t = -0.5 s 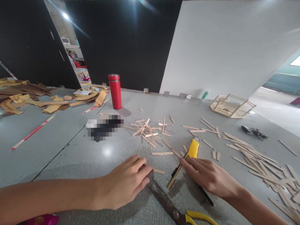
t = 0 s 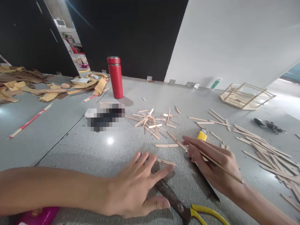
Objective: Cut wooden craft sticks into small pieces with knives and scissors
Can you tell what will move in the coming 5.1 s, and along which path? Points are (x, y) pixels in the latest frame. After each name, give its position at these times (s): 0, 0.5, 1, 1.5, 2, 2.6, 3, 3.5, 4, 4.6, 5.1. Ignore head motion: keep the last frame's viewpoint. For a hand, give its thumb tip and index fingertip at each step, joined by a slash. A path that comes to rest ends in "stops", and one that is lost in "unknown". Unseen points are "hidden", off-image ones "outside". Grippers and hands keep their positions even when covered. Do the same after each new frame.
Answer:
short wooden craft stick: (165, 162) (164, 158) (164, 161) (164, 166) (168, 171) stops
slim gold craft knife: (215, 162) (213, 165) (204, 170) (209, 172) (199, 173) (195, 172) (194, 175) (195, 173) (196, 170) (196, 173) (199, 172)
left hand: (172, 209)/(172, 166) (172, 199)/(164, 166) (173, 197)/(165, 170) (176, 223)/(176, 179) (167, 205)/(175, 177) (164, 197)/(174, 174) (160, 199)/(169, 173) (161, 199)/(171, 173) stops
right hand: (190, 148)/(184, 143) (177, 149)/(179, 160) (176, 149)/(177, 157) (173, 153)/(180, 170) (169, 156)/(177, 174) (167, 157)/(177, 172) (167, 158)/(178, 172) stops

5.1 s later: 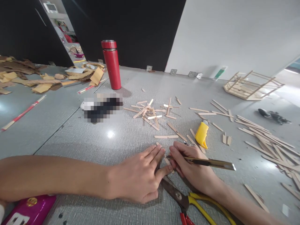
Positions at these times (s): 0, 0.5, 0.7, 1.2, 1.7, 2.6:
slim gold craft knife: (202, 162) (197, 157) (198, 155) (201, 151) (204, 153) (204, 164)
left hand: (161, 188)/(172, 162) (161, 188)/(172, 162) (161, 187)/(173, 162) (160, 186)/(172, 165) (158, 181)/(172, 168) (157, 182)/(172, 168)

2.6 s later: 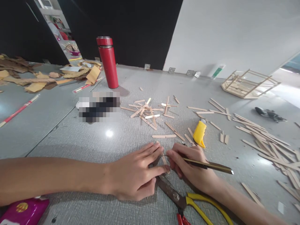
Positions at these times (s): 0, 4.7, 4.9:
slim gold craft knife: (202, 164) (186, 135) (186, 135)

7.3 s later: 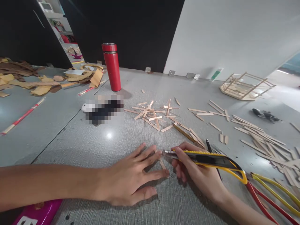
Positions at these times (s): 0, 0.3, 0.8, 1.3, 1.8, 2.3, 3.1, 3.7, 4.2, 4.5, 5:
large yellow utility knife: (207, 161) (212, 169) (214, 172) (211, 172) (207, 160) (210, 171) (203, 163) (201, 194) (199, 186) (195, 188) (191, 188)
left hand: (156, 194)/(170, 174) (154, 192)/(168, 172) (152, 186)/(168, 171) (151, 186)/(168, 171) (152, 184)/(168, 170) (152, 185)/(168, 170) (153, 186)/(169, 168) (153, 187)/(167, 169) (153, 185)/(165, 168) (152, 185)/(162, 169) (152, 185)/(162, 166)
right hand: (175, 149)/(176, 159) (172, 154)/(176, 166) (172, 155)/(175, 167) (171, 157)/(175, 167) (170, 150)/(176, 164) (169, 156)/(178, 170) (168, 150)/(173, 163) (165, 163)/(173, 172) (165, 159)/(172, 170) (165, 161)/(166, 168) (163, 159)/(171, 170)

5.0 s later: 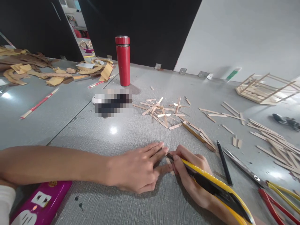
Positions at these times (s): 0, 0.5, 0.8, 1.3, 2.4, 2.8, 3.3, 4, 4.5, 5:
short wooden craft stick: (169, 161) (169, 162) (169, 161) (169, 164) (170, 164) (169, 163) (169, 164) (169, 165) (169, 163) (171, 173)
large yellow utility knife: (210, 184) (216, 181) (218, 182) (217, 180) (214, 173) (214, 172) (218, 168) (214, 158) (219, 162) (215, 175)
left hand: (159, 181)/(169, 163) (159, 181)/(171, 165) (158, 181)/(170, 165) (157, 181)/(177, 172) (160, 187)/(176, 167) (160, 187)/(176, 167) (159, 187)/(177, 168) (158, 187)/(175, 172) (157, 183)/(175, 173) (153, 185)/(175, 186)
right hand: (172, 156)/(179, 167) (174, 153)/(182, 170) (175, 154)/(176, 166) (175, 153)/(177, 166) (171, 151)/(181, 165) (171, 152)/(182, 165) (171, 150)/(184, 165) (168, 152)/(174, 160) (180, 159)/(175, 157) (183, 177)/(177, 175)

